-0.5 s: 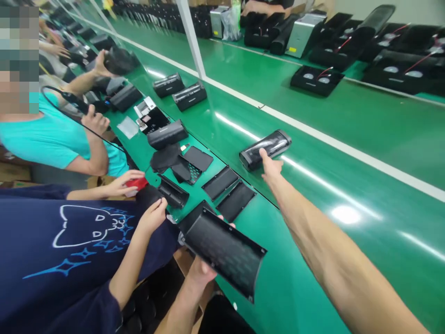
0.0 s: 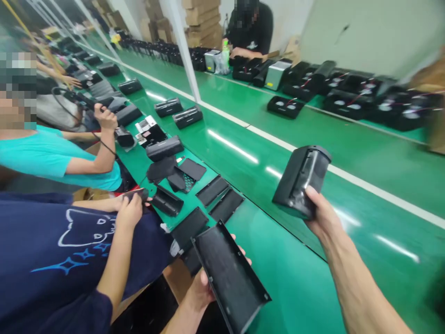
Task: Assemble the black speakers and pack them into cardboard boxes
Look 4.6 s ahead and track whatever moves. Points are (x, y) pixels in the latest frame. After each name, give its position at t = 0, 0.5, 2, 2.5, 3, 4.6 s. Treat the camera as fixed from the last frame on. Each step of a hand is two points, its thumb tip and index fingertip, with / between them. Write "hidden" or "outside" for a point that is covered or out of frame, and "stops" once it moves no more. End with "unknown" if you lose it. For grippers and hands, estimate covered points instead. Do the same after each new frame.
black curved speaker grille panel: (229, 276) outside (288, 327) (285, 310) (299, 330) outside
black speaker body: (302, 182) outside outside outside outside outside
left hand: (148, 207)/(154, 199) (276, 320)/(297, 299) (193, 220)/(191, 215) (146, 195)/(157, 198) (304, 315)/(305, 300) (274, 315)/(269, 315)
right hand: (306, 186)/(303, 187) outside outside/(346, 318) outside/(338, 305) outside outside

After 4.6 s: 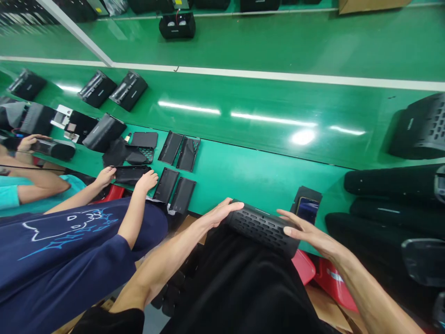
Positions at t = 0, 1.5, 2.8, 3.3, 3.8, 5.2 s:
black curved speaker grille panel: (263, 229) (265, 244) (264, 237) (260, 224) (257, 218) (309, 102)
black speaker body: (263, 225) (267, 229) (266, 225) (262, 215) (258, 212) (304, 105)
left hand: (241, 202)/(240, 204) (232, 225)/(233, 199) (239, 225)/(233, 200) unknown
right hand: (283, 223)/(277, 214) (293, 248)/(290, 220) (287, 241)/(289, 217) (281, 223)/(284, 206) (274, 224)/(274, 209) (235, 183)/(238, 186)

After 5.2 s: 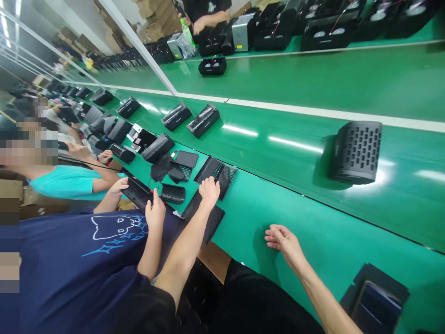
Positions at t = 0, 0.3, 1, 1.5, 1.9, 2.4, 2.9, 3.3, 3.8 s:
black curved speaker grille panel: (224, 181) (239, 196) (291, 248) (307, 309) (305, 306) (304, 301) (304, 296) (306, 295) (305, 287)
right hand: (269, 227)/(270, 229) (269, 227)/(271, 228) (322, 269)/(307, 256) (345, 307)/(324, 291) (338, 302)/(322, 290) (339, 301)/(323, 289) (338, 298)/(324, 284) (341, 295)/(328, 280) (343, 295)/(333, 267)

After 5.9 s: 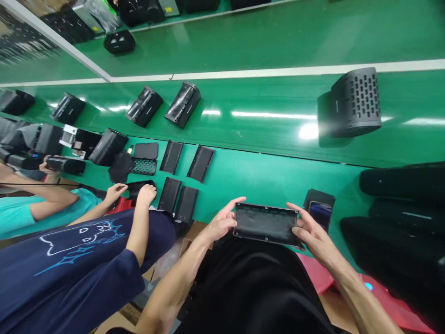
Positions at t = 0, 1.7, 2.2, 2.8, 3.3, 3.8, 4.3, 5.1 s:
black curved speaker grille panel: (266, 224) (240, 221) (209, 222) (217, 206) (256, 217) (258, 218) (257, 222) (260, 216)
black speaker body: (183, 105) (183, 105) (215, 135) (284, 200) (278, 236) (261, 237) (259, 237) (257, 221)
right hand: (290, 226)/(286, 203) (248, 190)/(245, 197) unknown

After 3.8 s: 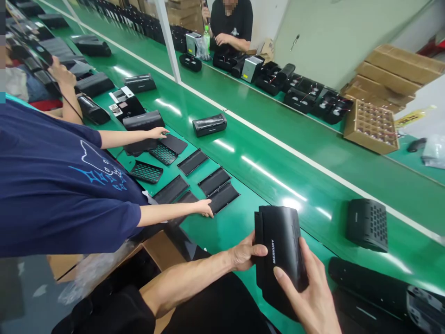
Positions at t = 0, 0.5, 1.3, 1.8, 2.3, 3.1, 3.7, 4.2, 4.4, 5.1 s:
black curved speaker grille panel: (260, 249) (259, 251) (258, 249) (270, 330) (253, 319) (259, 257) (239, 279) (259, 306) (260, 300) (258, 266)
black speaker body: (282, 257) (277, 258) (274, 245) (283, 316) (267, 307) (261, 261) (249, 268) (270, 292) (268, 291) (257, 272)
left hand: (268, 252)/(276, 233) (267, 252)/(281, 239) (268, 242)/(265, 226) (243, 280)/(252, 242) (239, 278)/(237, 245) (247, 236)/(244, 224) (230, 261)/(238, 238) (243, 269)/(243, 245) (248, 256)/(244, 243) (243, 225)/(239, 232)
right hand: (280, 263)/(300, 238) (276, 263)/(298, 241) (266, 268)/(307, 255) outside/(298, 310) (278, 328)/(282, 299) (276, 279)/(263, 270) (265, 291)/(268, 269) (285, 305)/(285, 291) (289, 294)/(278, 281) (273, 275)/(267, 280)

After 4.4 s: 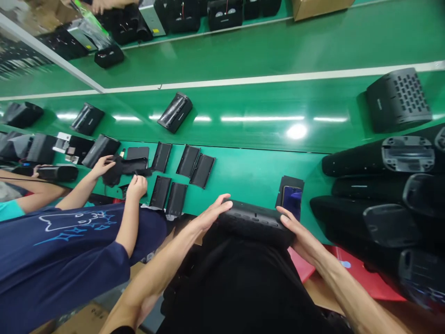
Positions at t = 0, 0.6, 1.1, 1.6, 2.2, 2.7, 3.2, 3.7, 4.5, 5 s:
black curved speaker grille panel: (254, 232) (249, 208) (237, 206) (258, 104) (273, 102) stops
black speaker body: (255, 224) (247, 213) (236, 208) (256, 107) (270, 105) stops
black curved speaker grille panel: (202, 171) (202, 171) (202, 171) (202, 171) (203, 172) (225, 207) (233, 213) stops
left hand: (232, 207)/(232, 198) (223, 185)/(228, 192) (217, 200)/(220, 183) (190, 174)/(192, 176) (196, 187)/(198, 190) (212, 186)/(220, 185) (216, 198)/(220, 197) (213, 208)/(219, 201) (215, 211)/(220, 199) (218, 211)/(221, 199)
right hand: (278, 214)/(275, 209) (268, 207)/(267, 213) (260, 211)/(260, 209) (265, 117)/(268, 122) (207, 180)/(210, 181) (235, 195)/(235, 200) (254, 204)/(251, 203) (255, 208)/(254, 207) (256, 213)/(256, 207) (256, 207)/(256, 205)

